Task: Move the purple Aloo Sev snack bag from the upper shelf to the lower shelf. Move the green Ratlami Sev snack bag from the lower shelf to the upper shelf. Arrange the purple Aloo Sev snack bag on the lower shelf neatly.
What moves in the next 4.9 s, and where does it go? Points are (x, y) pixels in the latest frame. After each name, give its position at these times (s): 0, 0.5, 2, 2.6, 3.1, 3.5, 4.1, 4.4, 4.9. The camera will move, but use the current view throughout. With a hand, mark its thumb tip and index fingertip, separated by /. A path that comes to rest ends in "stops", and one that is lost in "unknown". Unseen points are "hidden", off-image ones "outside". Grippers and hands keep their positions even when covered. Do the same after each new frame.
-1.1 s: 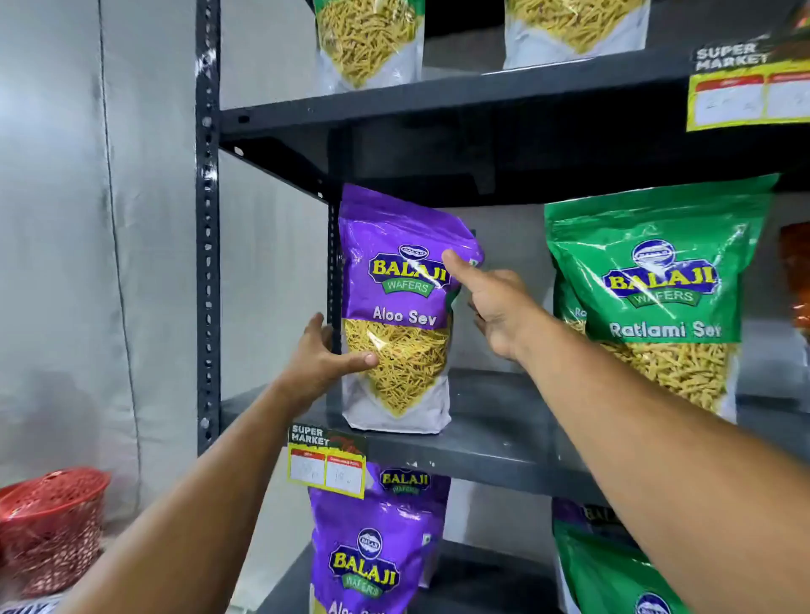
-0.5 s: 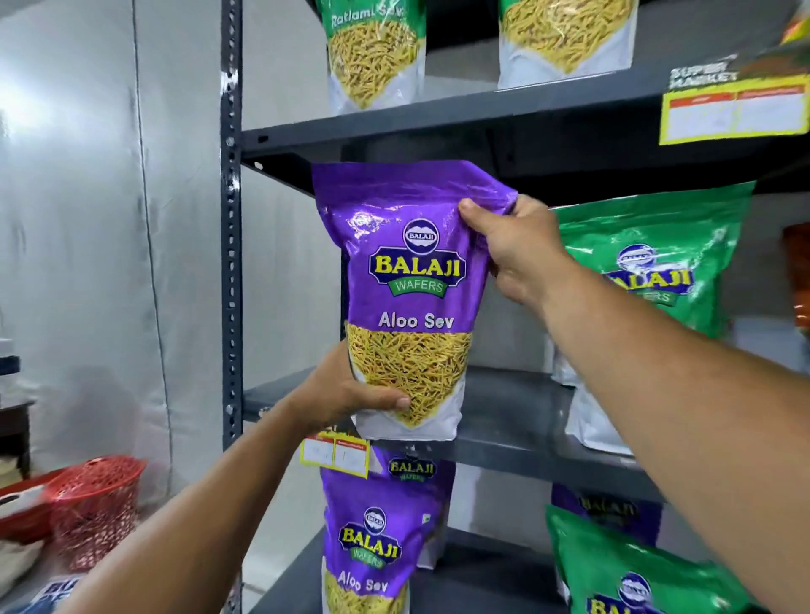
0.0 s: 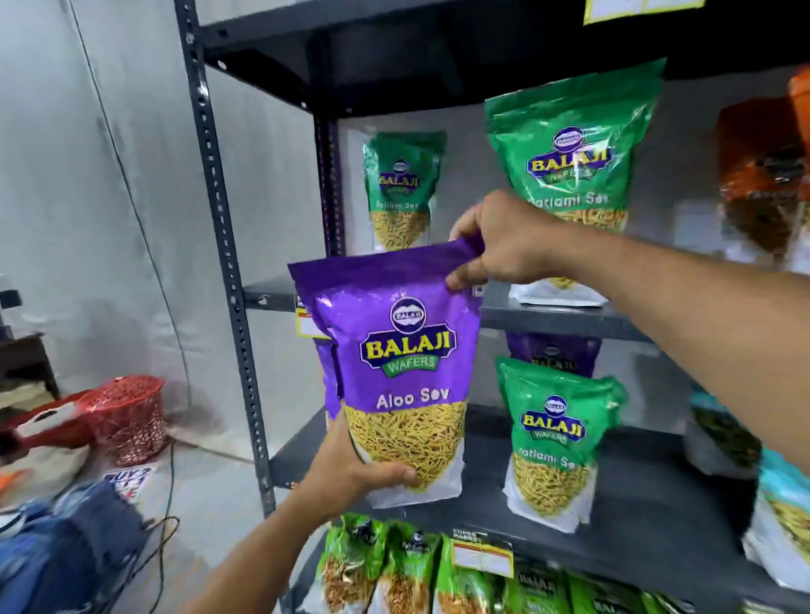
purple Aloo Sev snack bag: (401, 377) (425, 436) (438, 421) stops
green Ratlami Sev snack bag: (554, 443) (554, 443) (562, 458) (529, 422) (459, 223) (423, 193) (419, 199) stops
left hand: (417, 482)/(388, 421) (443, 499)/(403, 455) (558, 552)/(536, 504) (528, 595)/(492, 508) (450, 377)/(423, 324) (410, 290)/(392, 266) (408, 288)/(393, 259) (397, 310)/(351, 262) (431, 490)/(395, 443)
right hand: (450, 292)/(461, 277) (462, 354)/(453, 352) (582, 389)/(581, 379) (558, 319)/(564, 303) (484, 112)/(495, 91) (437, 115)/(446, 90) (439, 130)/(443, 84) (435, 184)/(424, 163) (477, 404)/(471, 390)

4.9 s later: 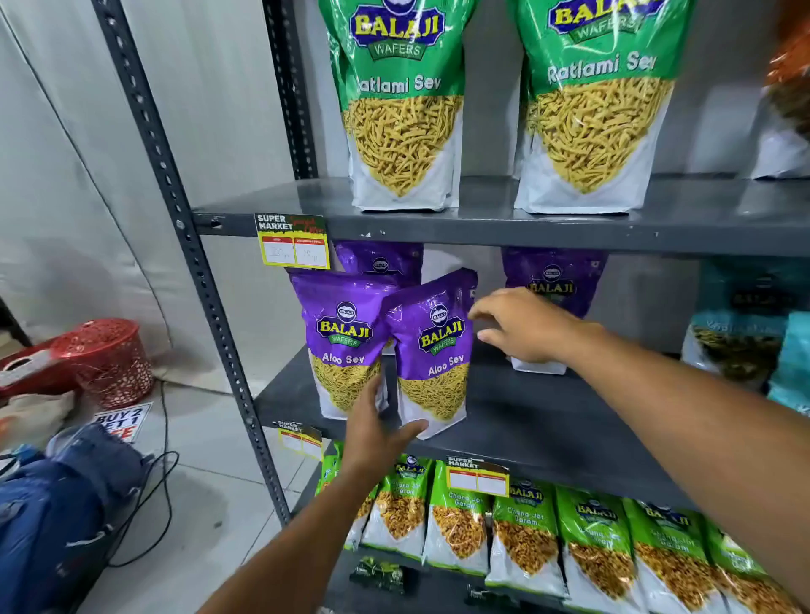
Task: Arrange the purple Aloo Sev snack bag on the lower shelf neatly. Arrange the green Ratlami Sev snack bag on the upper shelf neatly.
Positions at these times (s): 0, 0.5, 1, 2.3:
purple Aloo Sev snack bag: (433, 353) (441, 350) (551, 358) (534, 355)
left hand: (426, 424)/(385, 378) (446, 410)/(423, 387) (536, 420)/(524, 397) (383, 189)/(356, 162)
right hand: (477, 334)/(468, 318) (459, 314)/(459, 307) (574, 326)/(573, 319) (436, 187)/(457, 140)

